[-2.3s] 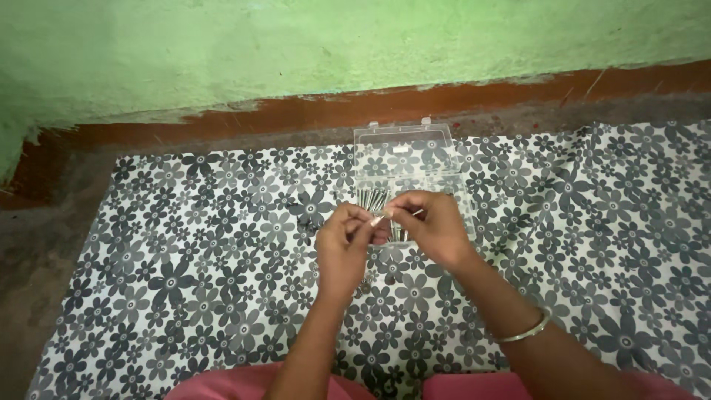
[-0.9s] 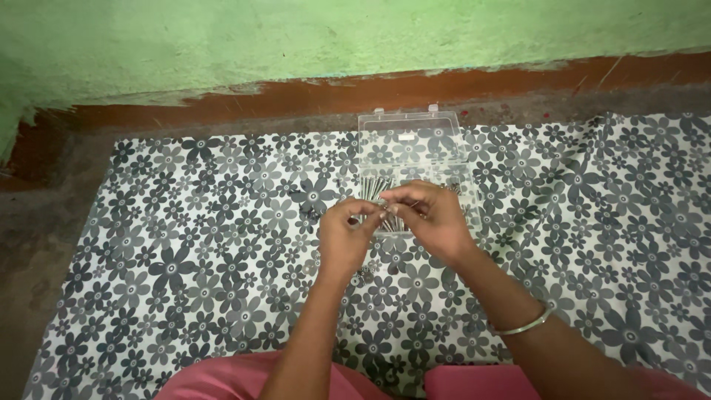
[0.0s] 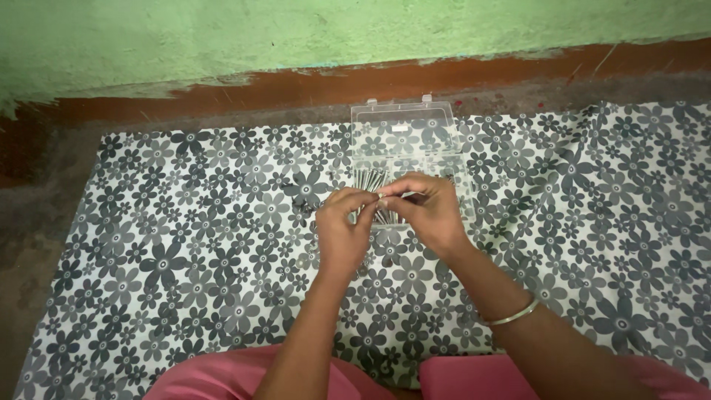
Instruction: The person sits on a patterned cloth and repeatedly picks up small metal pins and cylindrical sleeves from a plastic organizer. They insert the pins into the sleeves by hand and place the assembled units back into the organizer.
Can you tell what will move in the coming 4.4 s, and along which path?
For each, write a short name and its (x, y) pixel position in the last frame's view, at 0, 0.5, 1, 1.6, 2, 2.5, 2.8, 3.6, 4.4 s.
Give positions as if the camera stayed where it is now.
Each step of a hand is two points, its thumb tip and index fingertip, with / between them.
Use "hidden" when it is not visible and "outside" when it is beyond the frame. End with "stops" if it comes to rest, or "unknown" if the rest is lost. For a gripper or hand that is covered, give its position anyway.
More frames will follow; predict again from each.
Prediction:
small metal pin: (381, 198) (381, 199) (382, 197) (438, 195) (436, 204) (437, 209) hidden hidden hidden
small metal sleeve: (378, 199) (378, 200) (379, 199) (436, 195) hidden hidden hidden hidden hidden
left hand: (373, 203)/(374, 198) (373, 204)/(374, 199) (377, 207)/(378, 197) (420, 245)/(418, 218) (428, 260)/(425, 219) (428, 266)/(426, 223) (426, 267)/(426, 226) (367, 231)/(371, 223) (320, 243)/(325, 236)
right hand: (385, 201)/(380, 194) (385, 202)/(381, 195) (386, 203)/(383, 196) (438, 204)/(437, 194) (438, 210)/(436, 200) (440, 210)/(437, 204) (441, 212)/(438, 204) (385, 219)/(382, 214) (360, 250)/(347, 242)

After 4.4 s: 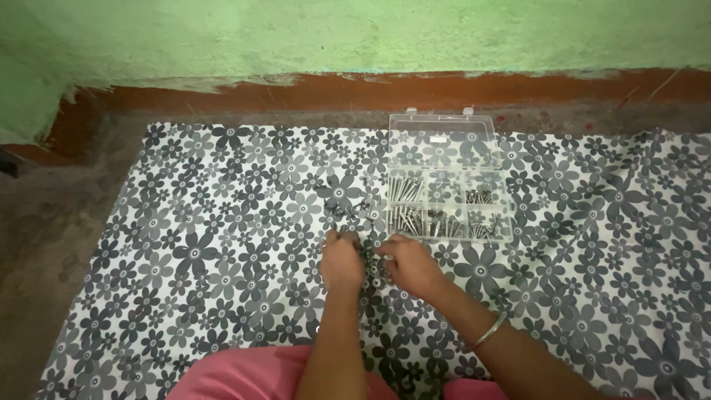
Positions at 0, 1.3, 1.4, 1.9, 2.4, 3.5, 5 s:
short black pin: hidden hidden hidden (436, 215) (431, 199) (464, 173) (437, 196)
small metal sleeve: hidden hidden hidden hidden hidden (305, 166) (435, 201)
left hand: (351, 251)/(357, 244) (354, 227)/(355, 220) (356, 228)/(360, 221) (374, 238)/(372, 229) (381, 226)/(381, 216) (306, 168)/(316, 171) (432, 208)/(434, 197)
right hand: (392, 262)/(379, 253) (390, 226)/(385, 217) (401, 226)/(392, 216) (440, 227)/(439, 212) (437, 202)/(435, 194) (463, 184)/(466, 178) (442, 209)/(443, 197)

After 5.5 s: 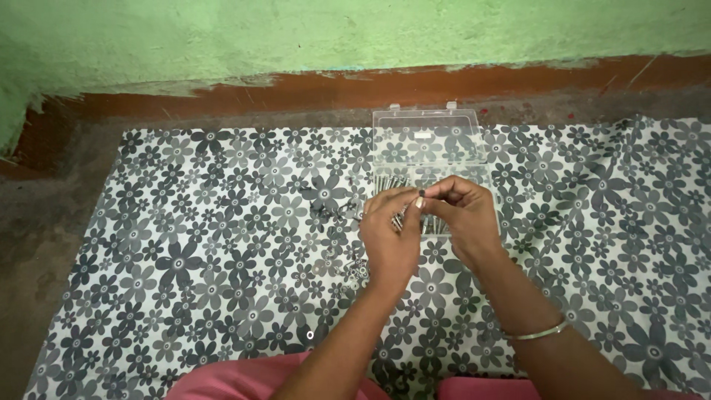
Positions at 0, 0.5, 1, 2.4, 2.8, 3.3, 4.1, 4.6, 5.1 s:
left hand: (415, 205)/(417, 194) (418, 205)/(422, 191) (421, 205)/(424, 192) (423, 228)/(400, 182) (420, 231)/(400, 183) (420, 233)/(401, 183) (458, 262)/(445, 206) (421, 233)/(405, 184) (418, 233)/(399, 183)
right hand: (424, 204)/(428, 195) (424, 201)/(429, 194) (427, 201)/(429, 193) (418, 179)/(420, 172) (420, 186)/(417, 181) (416, 193)/(420, 188) (462, 215)/(463, 208) (437, 185)/(431, 179) (418, 184)/(418, 176)

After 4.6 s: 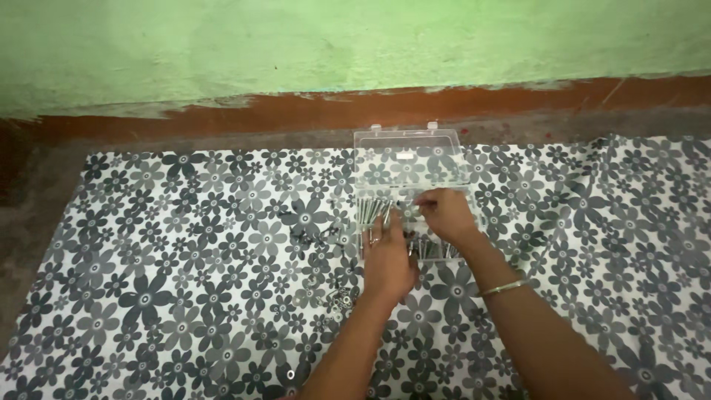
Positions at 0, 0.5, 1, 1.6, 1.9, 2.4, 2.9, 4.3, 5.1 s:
short black pin: hidden hidden hidden hidden hidden (407, 242) (399, 240) (495, 247) (411, 170)
left hand: (407, 260)/(389, 209) (404, 259)/(383, 207) (357, 237)/(360, 226) (327, 251)/(328, 244) (356, 245)/(352, 236) (401, 251)/(399, 245) (392, 248)/(393, 241) (493, 396)/(475, 264) (408, 197)/(404, 186)
right hand: (422, 208)/(416, 202) (403, 207)/(402, 198) (376, 212)/(374, 210) (341, 253)/(341, 251) (353, 238)/(356, 232) (411, 250)/(406, 239) (404, 251)/(401, 240) (501, 264)/(501, 251) (414, 180)/(414, 173)

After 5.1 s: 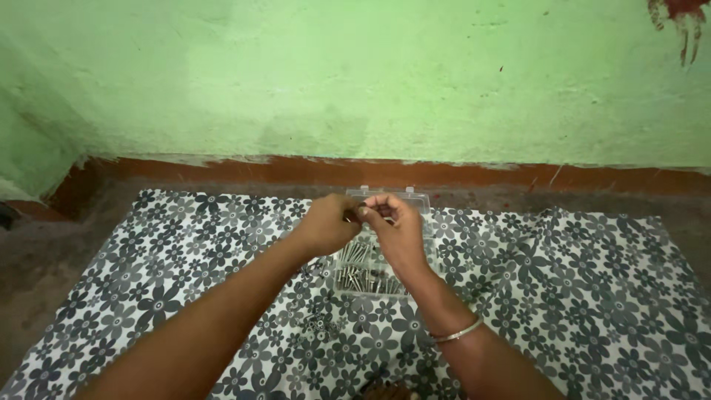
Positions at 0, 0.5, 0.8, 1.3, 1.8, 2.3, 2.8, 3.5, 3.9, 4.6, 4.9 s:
short black pin: (362, 204) (376, 218) (379, 227) (377, 228) (380, 223) (379, 221) hidden hidden hidden hidden hidden
left hand: (361, 224)/(360, 217) (371, 220)/(377, 228) (371, 228)/(379, 238) (373, 232)/(379, 238) (371, 235)/(381, 240) (366, 233)/(373, 229) (362, 246)/(363, 241) (379, 261)/(372, 243) (371, 262)/(370, 238) (301, 270)/(300, 265) (313, 279)/(311, 268)
right hand: (364, 211)/(365, 207) (378, 223)/(378, 219) (381, 233)/(378, 227) (381, 232)/(377, 226) (383, 229)/(378, 225) (384, 226)/(380, 220) (384, 225)/(383, 220) (381, 239)/(381, 242) (377, 241)/(375, 241) (328, 249)/(328, 252) (325, 264)/(325, 267)

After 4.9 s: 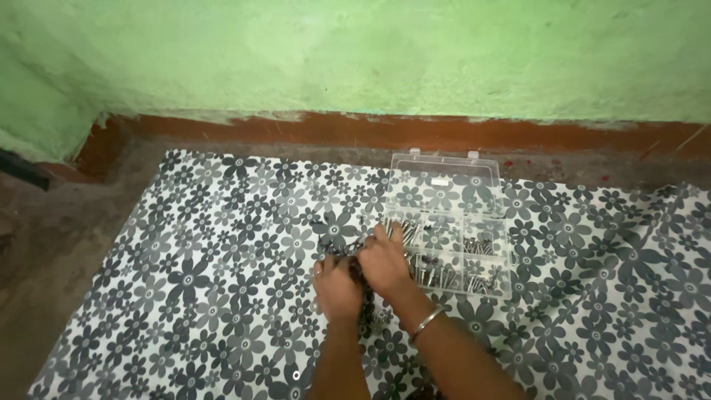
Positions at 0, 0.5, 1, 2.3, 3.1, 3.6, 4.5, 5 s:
short black pin: hidden hidden (433, 244) (454, 248) (451, 245) (464, 243) (464, 233) (466, 230)
small metal sleeve: hidden hidden hidden (445, 249) (450, 248) (455, 238) stops
left hand: (352, 273)/(350, 259) (381, 234)/(387, 237) (427, 244)/(432, 245) (445, 250)/(458, 245) (446, 246)/(451, 242) (454, 243)/(459, 239) (455, 237)/(463, 232) (454, 235)/(462, 231)
right hand: (366, 258)/(367, 261) (397, 237)/(399, 236) (441, 249)/(437, 238) (459, 253)/(457, 245) (454, 257)/(455, 247) (461, 251)/(465, 243) (466, 241)/(464, 233) (468, 236)/(464, 229)

